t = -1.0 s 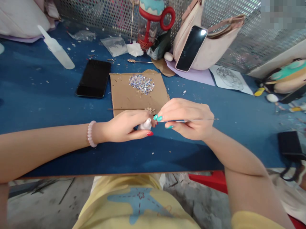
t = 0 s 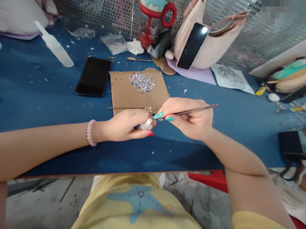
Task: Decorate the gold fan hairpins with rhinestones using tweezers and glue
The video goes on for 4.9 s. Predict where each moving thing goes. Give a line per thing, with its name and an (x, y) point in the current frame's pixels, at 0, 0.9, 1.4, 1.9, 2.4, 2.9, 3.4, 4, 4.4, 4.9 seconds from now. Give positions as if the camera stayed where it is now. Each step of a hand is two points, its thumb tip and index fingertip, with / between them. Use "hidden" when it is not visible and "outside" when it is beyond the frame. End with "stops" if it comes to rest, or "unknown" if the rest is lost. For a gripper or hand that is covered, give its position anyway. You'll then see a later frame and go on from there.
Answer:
left hand: (153, 133)/(151, 130) (151, 128)/(156, 129) (150, 122)/(153, 126) (153, 128)/(154, 124) (153, 122)/(152, 122) (150, 123)/(157, 123) (154, 123)/(156, 122) (151, 123)/(156, 123) (153, 127)/(155, 124) (152, 127)/(157, 125)
right hand: (163, 118)/(159, 119) (167, 114)/(161, 116) (167, 117)/(161, 119) (167, 120)/(162, 121) (168, 118)/(163, 119) stops

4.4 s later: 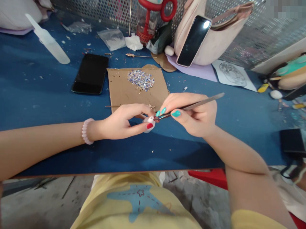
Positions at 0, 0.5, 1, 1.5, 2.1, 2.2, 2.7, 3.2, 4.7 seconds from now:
metal tweezers: (190, 107) (189, 107) (188, 106) (187, 104) (183, 103) (183, 102) (181, 102) (183, 104) (181, 106)
left hand: (152, 125)/(154, 123) (151, 126)/(156, 124) (151, 126)/(159, 128) (151, 129)/(159, 128) (152, 129)/(158, 130) (152, 130)/(158, 130) (151, 130)/(158, 129) (151, 131)/(159, 129) (150, 132)/(153, 129)
right hand: (169, 115)/(162, 116) (169, 115)/(161, 117) (168, 114)/(162, 116) (169, 113)/(164, 117) (167, 109)/(162, 115) (170, 106)/(163, 114) (170, 109)/(163, 115) (170, 111)/(163, 116) (168, 117)/(162, 120)

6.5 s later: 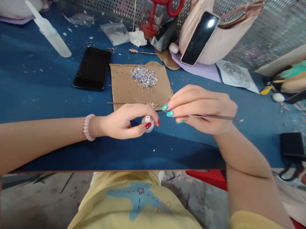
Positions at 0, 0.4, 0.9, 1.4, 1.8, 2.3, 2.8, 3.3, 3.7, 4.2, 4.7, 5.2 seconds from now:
small glue bottle with white nozzle: (148, 123) (148, 126) (141, 122) (129, 128) (129, 131) (130, 133) (135, 130) (139, 128) (141, 129) stops
metal tweezers: (203, 116) (187, 116) (176, 111) (176, 119) (177, 128) (178, 135) (183, 131) (179, 140) (186, 134) (182, 138) (186, 130) (186, 130)
left hand: (149, 125)/(157, 127) (150, 128)/(155, 133) (154, 131)/(147, 124) (145, 131)/(148, 120) (140, 134)/(144, 127) (142, 138)/(145, 132) (149, 139)/(151, 136) (150, 135)/(149, 134) (149, 132)/(151, 135) (150, 132)/(148, 135) (150, 132)/(152, 136) (151, 133)/(150, 137)
right hand: (175, 120)/(169, 120) (168, 128)/(159, 123) (162, 118)/(154, 110) (157, 121)/(152, 112) (158, 127)/(154, 123) (157, 133)/(153, 128) (164, 129)/(157, 127) (156, 139)/(154, 133) (165, 131)/(158, 127) (160, 134)/(157, 129) (167, 128)/(158, 125) (166, 128)/(158, 127)

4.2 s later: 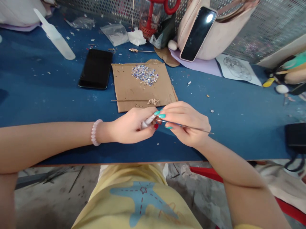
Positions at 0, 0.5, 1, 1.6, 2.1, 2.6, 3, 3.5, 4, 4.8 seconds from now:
small glue bottle with white nozzle: (145, 124) (145, 125) (145, 125) (145, 124) (143, 120) (144, 121) (143, 121) (144, 121) (144, 121) (147, 117)
metal tweezers: (184, 127) (187, 119) (187, 119) (184, 124) (185, 118) (189, 114) (191, 114) (190, 116) (190, 115) (193, 113)
left hand: (153, 125)/(151, 128) (153, 125)/(155, 129) (154, 126)/(154, 129) (155, 126)/(151, 129) (154, 123)/(149, 119) (163, 120)/(158, 127) (162, 108)/(154, 123) (162, 109)/(154, 123) (162, 109)/(154, 123) (161, 119)/(157, 124)
right hand: (163, 125)/(159, 120) (169, 119)/(160, 117) (168, 119)/(161, 118) (165, 124)/(159, 122) (167, 120)/(161, 115) (173, 117)/(164, 112) (173, 116)/(167, 111) (171, 118)/(165, 112) (172, 116)/(165, 111) (175, 116)/(167, 115)

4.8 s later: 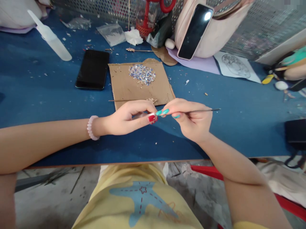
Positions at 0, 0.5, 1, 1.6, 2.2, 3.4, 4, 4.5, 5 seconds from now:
small glue bottle with white nozzle: (143, 117) (145, 117) (153, 120) (148, 122) (148, 122) (143, 120) (143, 121) (143, 122) (145, 117)
metal tweezers: (189, 112) (188, 109) (190, 114) (187, 111) (183, 108) (192, 113) (190, 114) (187, 107) (193, 82)
left hand: (158, 119)/(154, 123) (157, 116)/(154, 126) (153, 121)/(156, 129) (153, 124)/(156, 130) (154, 125)/(156, 130) (151, 122)/(155, 126) (154, 123)/(152, 128) (156, 124)/(151, 129) (156, 118)/(152, 125)
right hand: (171, 115)/(163, 114) (173, 114)/(163, 115) (174, 120)/(165, 119) (171, 117)/(162, 119) (173, 115)/(165, 115) (176, 118)/(168, 117) (173, 119)/(165, 117) (176, 114)/(168, 114) (189, 78)/(181, 84)

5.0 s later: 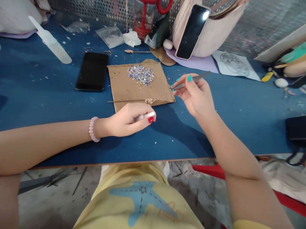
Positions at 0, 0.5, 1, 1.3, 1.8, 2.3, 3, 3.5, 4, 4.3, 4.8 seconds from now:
small glue bottle with white nozzle: (143, 117) (145, 110) (145, 111) (143, 115) (144, 118) (145, 121) (144, 121) (143, 118) (141, 118) (141, 118) (142, 109)
metal tweezers: (190, 81) (188, 83) (190, 83) (186, 106) (188, 108) (192, 113) (191, 109) (192, 109) (194, 108) (197, 104) (188, 82)
left hand: (155, 118)/(151, 124) (155, 109)/(150, 119) (156, 109)/(151, 119) (155, 116)/(151, 123) (155, 120)/(152, 126) (155, 123)/(153, 127) (154, 123)/(155, 124) (155, 118)/(156, 120) (155, 119)/(155, 121) (154, 118)/(154, 121) (155, 107)/(150, 109)
right hand: (186, 78)/(179, 83) (178, 78)/(179, 87) (181, 82)/(175, 87) (178, 111)/(170, 108) (173, 116)/(167, 114) (172, 121)/(168, 123) (172, 118)/(167, 119) (175, 118)/(167, 118) (177, 114)/(168, 114) (182, 108)/(172, 109) (174, 82)/(177, 89)

